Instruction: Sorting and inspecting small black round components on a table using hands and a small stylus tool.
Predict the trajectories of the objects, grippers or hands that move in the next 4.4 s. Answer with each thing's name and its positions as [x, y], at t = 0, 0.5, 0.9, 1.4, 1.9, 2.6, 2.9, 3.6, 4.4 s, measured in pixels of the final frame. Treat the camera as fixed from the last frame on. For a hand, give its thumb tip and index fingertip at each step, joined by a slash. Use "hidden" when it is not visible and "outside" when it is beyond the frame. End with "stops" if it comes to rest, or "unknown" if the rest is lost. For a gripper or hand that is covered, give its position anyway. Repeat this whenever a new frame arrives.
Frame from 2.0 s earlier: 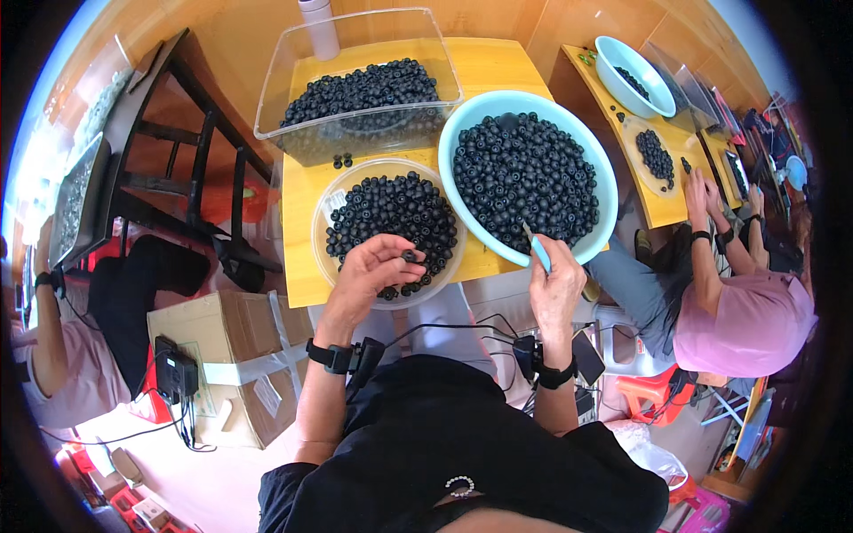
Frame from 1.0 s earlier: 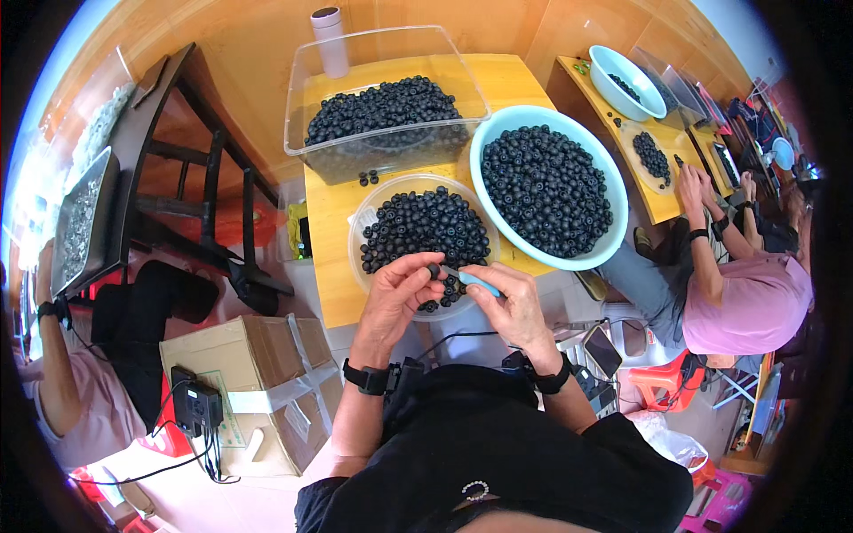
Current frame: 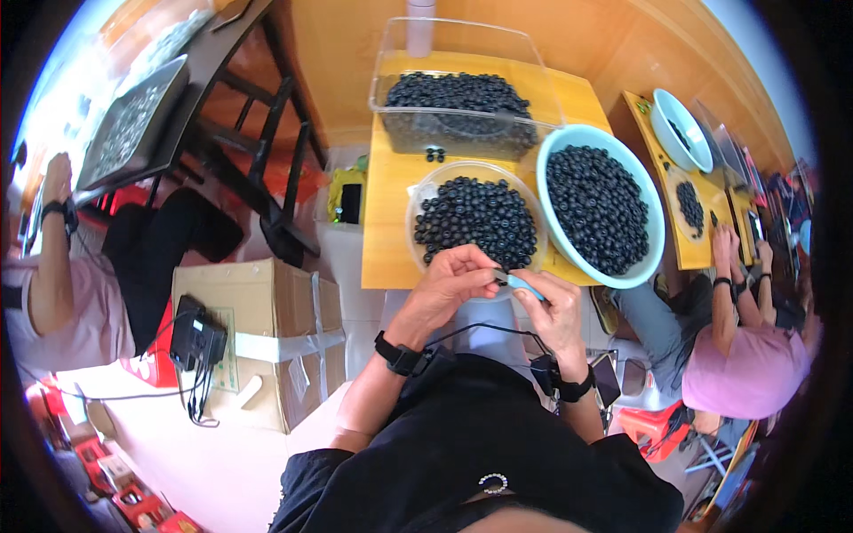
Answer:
small blue-handled blade tool: [521, 285] [547, 257] [525, 281] [517, 298] [530, 284] [516, 285] [512, 271] [531, 270] [599, 246]
small black round component: [500, 277] [502, 292] [491, 289] [497, 292] [502, 295] [499, 272] [492, 277] hidden hidden
left hand: [489, 273]/[490, 268] [493, 291]/[493, 285] [485, 291]/[487, 282] [492, 304]/[486, 292] [498, 295]/[496, 283] [491, 270]/[494, 261] [484, 274]/[484, 268] [487, 280]/[487, 269] [468, 230]/[467, 220]
right hand: [515, 290]/[517, 274] [544, 260]/[545, 253] [505, 294]/[505, 271] [502, 309]/[500, 302] [509, 303]/[504, 293] [522, 298]/[524, 275] [520, 281]/[524, 264] [521, 278]/[524, 257] [588, 247]/[593, 238]

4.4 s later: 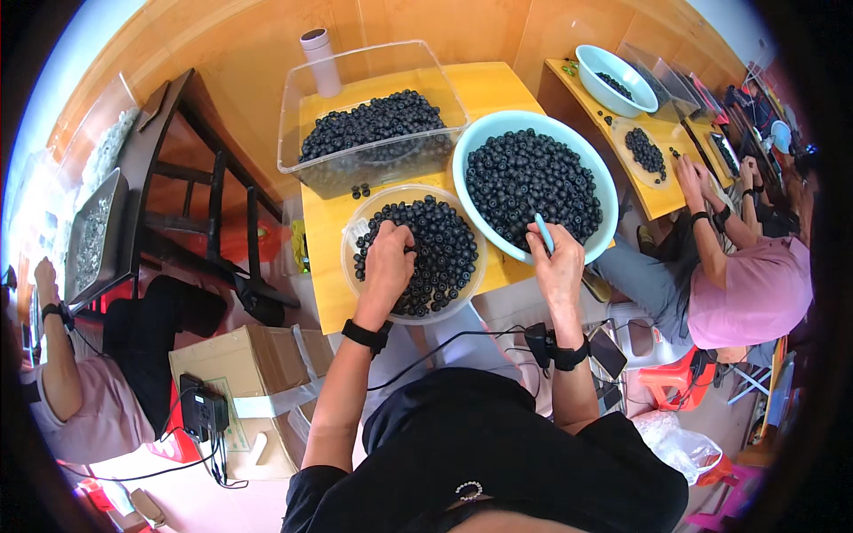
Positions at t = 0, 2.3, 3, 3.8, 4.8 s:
small blue-handled blade tool: [544, 232] [440, 293] [465, 269] [443, 295] [443, 296]
left hand: [411, 253]/[406, 244] [407, 287]/[411, 276] [404, 286]/[410, 278] [407, 292]/[411, 284] [406, 293]/[411, 284]
right hand: [532, 236]/[535, 226] [448, 304]/[449, 284] [465, 279]/[468, 264] [447, 304]/[445, 287] [449, 306]/[445, 286]

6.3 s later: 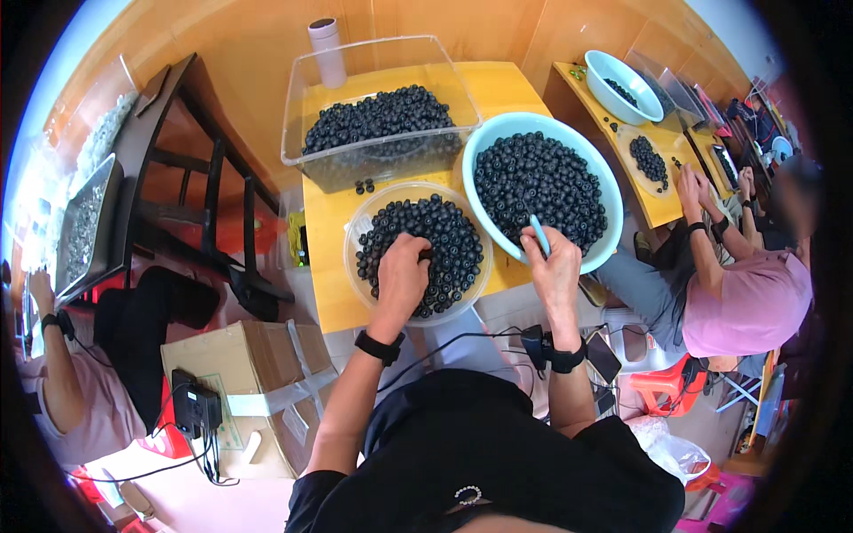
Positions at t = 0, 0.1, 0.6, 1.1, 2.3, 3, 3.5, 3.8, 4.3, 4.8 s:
small blue-handled blade tool: [540, 235] [538, 236] [478, 260] [449, 288] [447, 291] [442, 311] [551, 241] [550, 241] [546, 241] [476, 284]
left hand: [423, 262]/[424, 249] [425, 261]/[427, 250] [409, 269]/[419, 258] [414, 280]/[423, 266] [413, 289]/[416, 279] [425, 312]/[426, 290] [383, 271]/[384, 261] [428, 266]/[425, 249] [441, 260]/[437, 248] [415, 273]/[428, 266]
right hand: [528, 240]/[530, 231] [528, 241]/[531, 233] [490, 271]/[485, 258] [459, 298]/[459, 281] [456, 296]/[454, 281] [439, 323]/[436, 304] [547, 251]/[553, 239] [547, 250]/[553, 240] [544, 250]/[550, 242] [473, 293]/[472, 277]

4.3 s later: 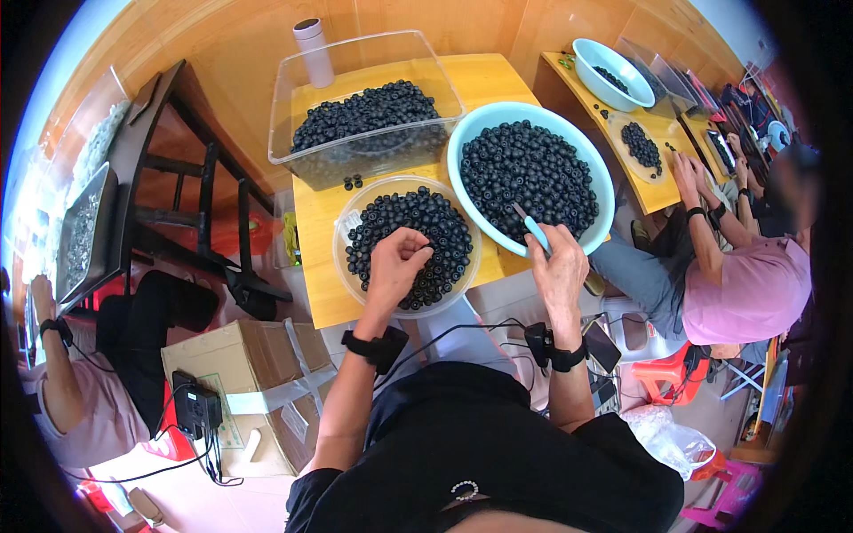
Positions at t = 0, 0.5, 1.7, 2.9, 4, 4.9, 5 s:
small blue-handled blade tool: [534, 229] [463, 275] [449, 264] [436, 279] [566, 236] [497, 264] [494, 264]
small black round component: hidden [416, 273] [417, 296] [406, 292] hidden hidden hidden
left hand: [430, 253]/[425, 241] [401, 265]/[414, 258] [407, 295]/[408, 288] [393, 292]/[395, 285] [368, 270]/[371, 262] [427, 265]/[423, 251] [429, 263]/[425, 249]
right hand: [533, 239]/[538, 231] [460, 283]/[459, 268] [454, 274]/[455, 261] [439, 287]/[441, 273] [560, 243]/[569, 234] [494, 268]/[496, 258] [491, 267]/[492, 258]

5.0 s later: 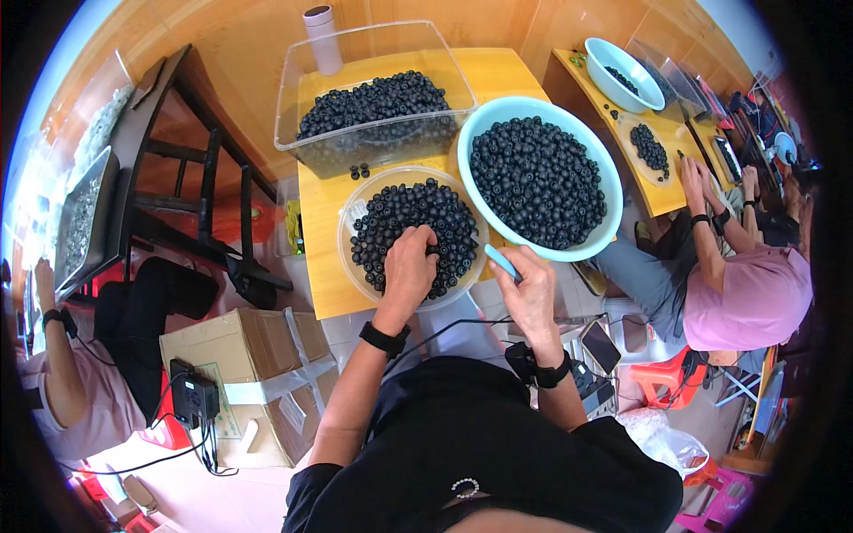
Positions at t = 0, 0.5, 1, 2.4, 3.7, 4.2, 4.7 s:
small blue-handled blade tool: [500, 260] [493, 262] [444, 280] [468, 254] [521, 227] [557, 218] [543, 222]
small black round component: hidden [414, 255] [416, 270] [403, 281] hidden hidden hidden
left hand: [433, 256]/[430, 242] [406, 259]/[411, 241] [405, 271]/[412, 256] [392, 284]/[401, 270] [409, 277]/[416, 269] [364, 258]/[364, 249] [391, 240]/[389, 209]
right hand: [496, 263]/[498, 253] [491, 267]/[491, 256] [446, 293]/[449, 272] [466, 261]/[468, 247] [520, 240]/[524, 221] [554, 223]/[559, 210] [542, 229]/[547, 222]

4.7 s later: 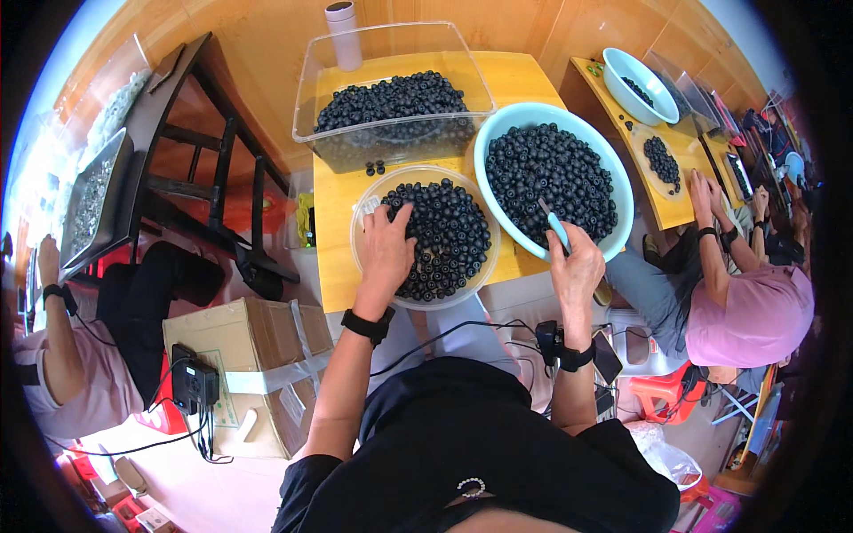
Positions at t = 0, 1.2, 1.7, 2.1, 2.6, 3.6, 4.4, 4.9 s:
small blue-handled blade tool: [556, 227] [453, 297] [491, 273] [499, 268] [464, 276] [474, 275] [462, 284] [471, 285]
small black round component: hidden hidden hidden [437, 260] [438, 264] [434, 271] [435, 275] [440, 284]
left hand: [404, 236]/[404, 205] [400, 240]/[410, 226] [418, 257]/[432, 234] [424, 259]/[433, 247] [425, 263]/[436, 249] [420, 272]/[424, 260] [419, 272]/[427, 262] [428, 281]/[431, 265]
right hand: [554, 234]/[559, 226] [447, 308]/[456, 295] [479, 280]/[481, 274] [483, 276]/[480, 276] [463, 287]/[465, 270] [475, 285]/[477, 264] [465, 297]/[469, 274] [466, 292]/[467, 266]

